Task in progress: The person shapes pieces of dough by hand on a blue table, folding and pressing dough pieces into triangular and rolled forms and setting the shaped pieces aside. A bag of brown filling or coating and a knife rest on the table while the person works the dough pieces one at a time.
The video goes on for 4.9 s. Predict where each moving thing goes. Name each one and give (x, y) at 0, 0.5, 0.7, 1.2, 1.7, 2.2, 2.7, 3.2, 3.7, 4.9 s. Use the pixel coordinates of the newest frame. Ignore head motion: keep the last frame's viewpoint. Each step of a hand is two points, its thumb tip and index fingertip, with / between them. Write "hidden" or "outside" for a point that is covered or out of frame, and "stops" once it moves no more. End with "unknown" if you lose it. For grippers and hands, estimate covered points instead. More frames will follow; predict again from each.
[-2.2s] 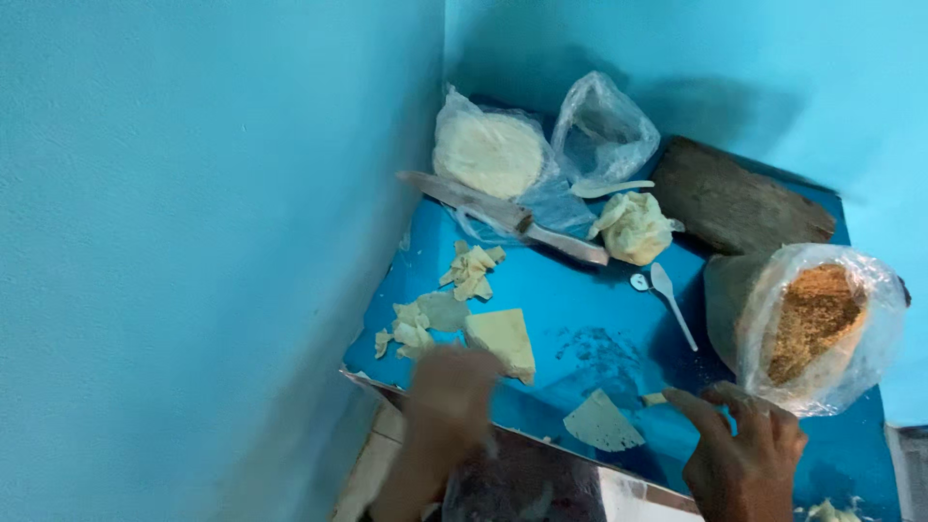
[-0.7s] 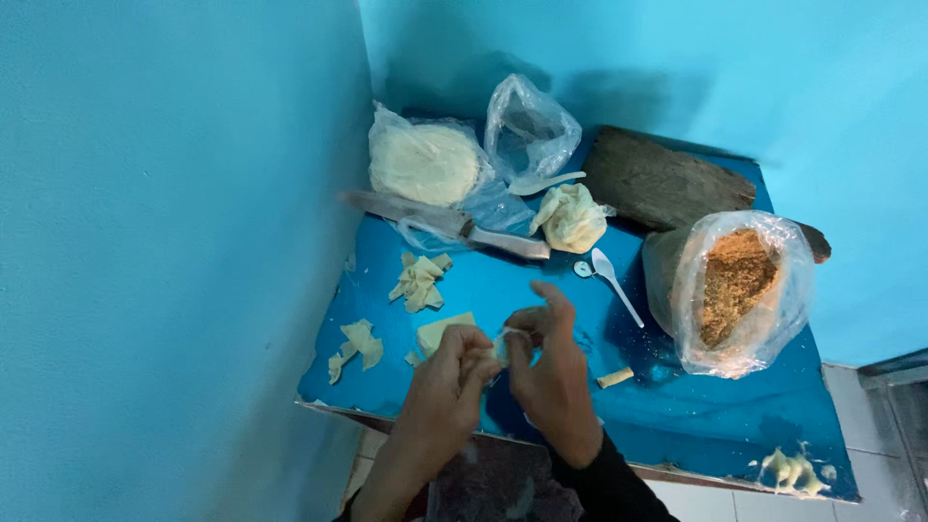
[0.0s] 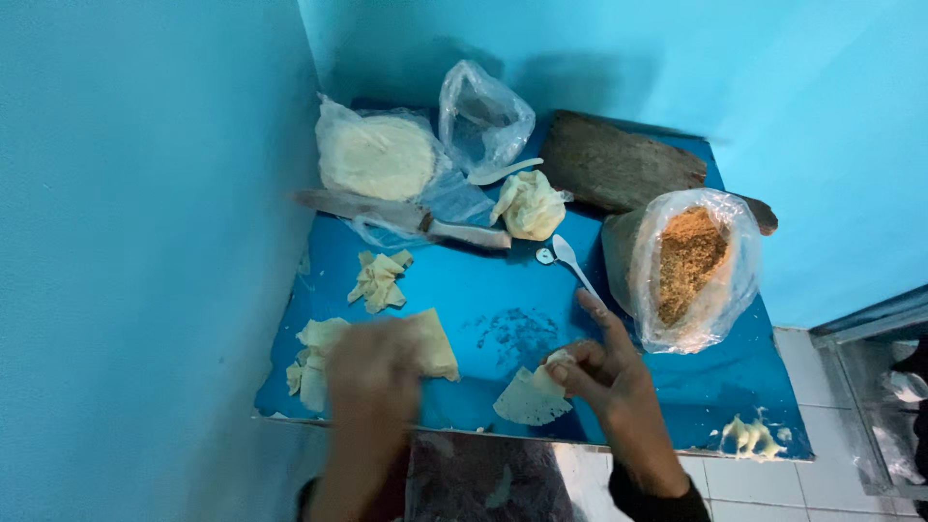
small dough scrap: (552, 371) (535, 407) (529, 409) (532, 412) (532, 412) hidden hidden hidden hidden hidden
left hand: (420, 347)/(416, 336) (519, 411)/(514, 401) (516, 418)/(511, 389) (519, 434)/(514, 420) (514, 430)/(499, 410) (507, 417)/(494, 410) (504, 418)/(495, 415) (506, 425)/(509, 410) (505, 441)/(523, 408) (511, 439)/(521, 410)
right hand: (556, 369)/(585, 299) (546, 410)/(588, 336) (550, 416)/(589, 342) (693, 295)/(727, 235) (700, 268)/(738, 220) (522, 411)/(517, 360) (571, 422)/(548, 365) (573, 417)/(576, 355) (564, 416)/(568, 358) (566, 425)/(573, 371)

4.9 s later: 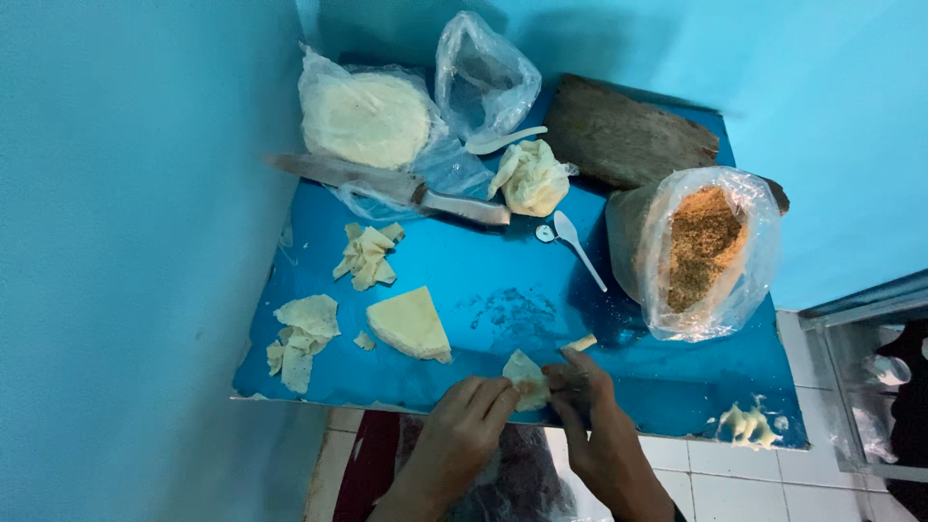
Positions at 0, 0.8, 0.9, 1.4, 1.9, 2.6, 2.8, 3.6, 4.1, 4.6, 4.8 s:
thin dough wrapper, shaped into a roll: (526, 381) (524, 375) (526, 375) (519, 371) (518, 368) (523, 373) (522, 365) (520, 348) (562, 351) (605, 354) (605, 354)
left hand: (503, 419)/(514, 390) (508, 425)/(521, 396) (500, 423)/(515, 396) (500, 396)/(510, 382) (506, 423)/(516, 391) (504, 387)/(508, 373) (505, 399)/(509, 380) (518, 373)/(488, 312) (423, 339)/(416, 306) (385, 314)/(380, 287) (376, 315)/(376, 287)
right hand: (559, 406)/(569, 353) (550, 392)/(560, 343) (550, 393)/(556, 346) (533, 407)/(526, 353) (538, 393)/(522, 337) (532, 382)/(526, 315) (545, 391)/(533, 342) (561, 384)/(541, 315) (603, 381)/(605, 337) (436, 330)/(458, 275) (462, 319)/(484, 270)

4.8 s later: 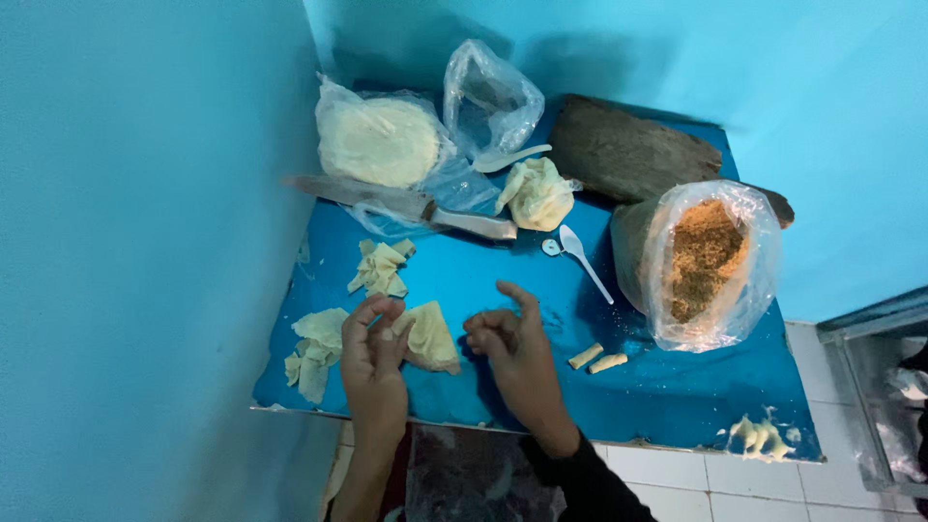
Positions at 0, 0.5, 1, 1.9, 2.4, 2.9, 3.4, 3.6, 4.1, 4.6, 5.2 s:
thin dough wrapper, shaped into a roll: (425, 329) (522, 327) (546, 375) (541, 381) (541, 381) (541, 381) (543, 379) (548, 380) (547, 376) (544, 372) (542, 369)
left hand: (388, 327)/(388, 300) (406, 321)/(409, 305) (529, 425)/(533, 405) (534, 438)/(536, 407) (511, 413)/(514, 393) (511, 392)/(500, 382) (513, 388)/(505, 383) (519, 393)/(513, 390) (517, 416)/(536, 389) (524, 386)/(527, 369) (526, 359)/(527, 359)
right hand: (471, 331)/(492, 283) (552, 317)/(564, 288) (592, 396)/(577, 347) (640, 334)/(607, 310) (673, 275)/(703, 221) (534, 379)/(533, 322) (591, 399)/(573, 338) (594, 398)/(584, 334) (578, 406)/(574, 337) (552, 380)/(544, 307) (549, 376)/(548, 302)

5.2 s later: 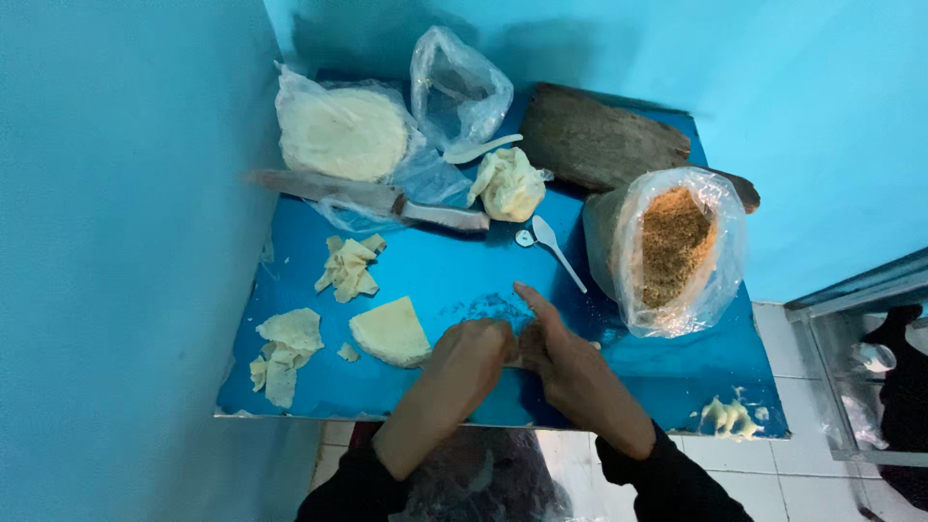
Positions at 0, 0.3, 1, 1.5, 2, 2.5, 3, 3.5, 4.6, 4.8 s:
thin dough wrapper, shaped into a roll: (516, 357) (516, 355) (514, 334) (573, 368) (589, 360) stops
thin dough wrapper, shaped into a roll: hidden hidden hidden (406, 329) (385, 317) (407, 320) (483, 344) (493, 356) (508, 376) (517, 377)
left hand: (502, 348)/(502, 348) (496, 376)/(500, 366) (516, 358)/(488, 298) (392, 325)/(386, 313) (366, 308)/(370, 291) (389, 322)/(376, 288) (476, 356)/(489, 360) (489, 377)/(491, 360) (403, 361)/(387, 329) (492, 419)/(498, 389)
right hand: (524, 364)/(520, 290) (535, 374)/(523, 316) (563, 371)/(538, 300) (594, 383)/(596, 335) (399, 338)/(405, 282) (451, 296)/(458, 272) (514, 374)/(530, 327) (511, 379)/(538, 340) (502, 410)/(513, 350) (653, 431)/(643, 383)

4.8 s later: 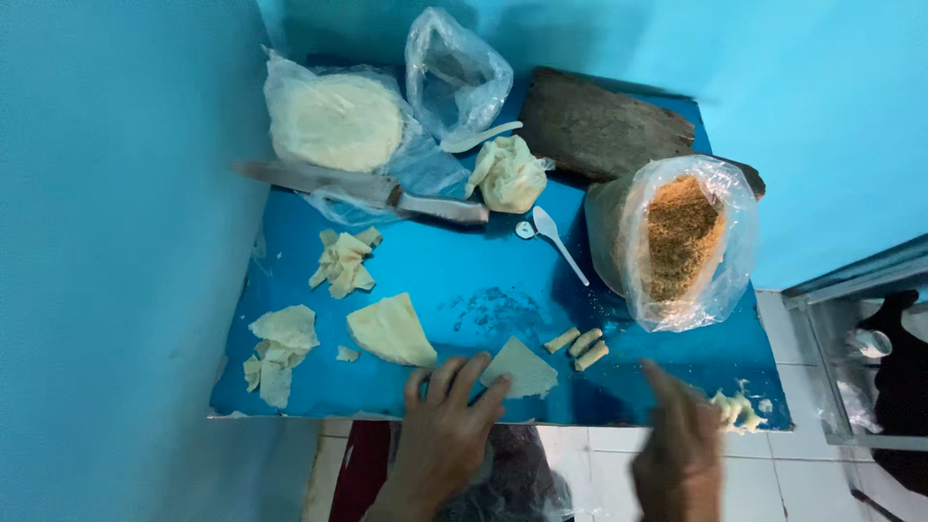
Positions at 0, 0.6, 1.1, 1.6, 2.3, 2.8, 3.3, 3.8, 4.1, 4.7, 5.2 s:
left hand: (492, 411)/(498, 381) (497, 415)/(502, 391) (500, 411)/(503, 389) (499, 414)/(504, 391) (493, 402)/(495, 381) (486, 385)/(474, 377) (486, 383)/(478, 384) (493, 395)/(495, 380) (496, 405)/(506, 379) (504, 397)/(509, 381) (505, 385)/(511, 371)
right hand: (654, 421)/(645, 373) (627, 405)/(582, 381) (547, 355)/(532, 321) (587, 387)/(557, 382) (666, 249)/(693, 192) (516, 370)/(522, 332) (539, 388)/(534, 336) (565, 390)/(561, 331) (564, 386)/(564, 323) (550, 402)/(541, 336) (529, 362)/(504, 313)

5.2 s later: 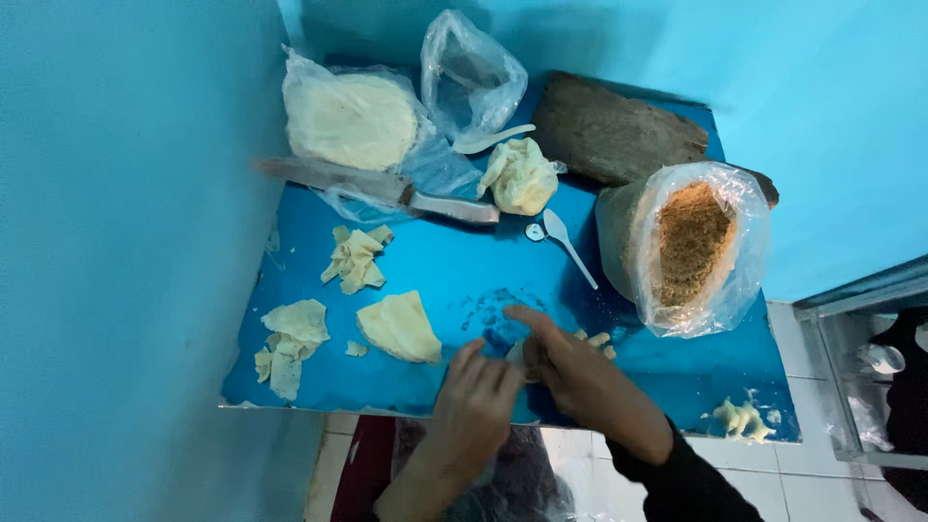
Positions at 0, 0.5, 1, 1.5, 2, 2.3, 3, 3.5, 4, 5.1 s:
thin dough wrapper, shaped into a roll: (521, 361) (523, 364) (522, 354) (518, 344) (577, 366) (613, 379) (626, 373) stops
thin triangular dough wrapper: hidden hidden hidden hidden (411, 322) (426, 325) (522, 384) (535, 389) stops
left hand: (511, 388)/(518, 374) (506, 369)/(510, 370) (498, 375)/(502, 362) (528, 381)/(513, 326) (413, 331)/(403, 315) (426, 325)/(416, 314) (500, 365)/(501, 334) (518, 394)/(523, 378) (514, 425)/(507, 410) (502, 435)/(502, 412)
right hand: (536, 366)/(512, 316) (533, 369)/(523, 312) (548, 373)/(532, 332) (549, 383)/(533, 332) (579, 361)/(594, 319) (632, 383)/(634, 350) (542, 369)/(548, 323) (632, 410)/(615, 372) (730, 455)/(696, 425) (704, 323)/(672, 296)

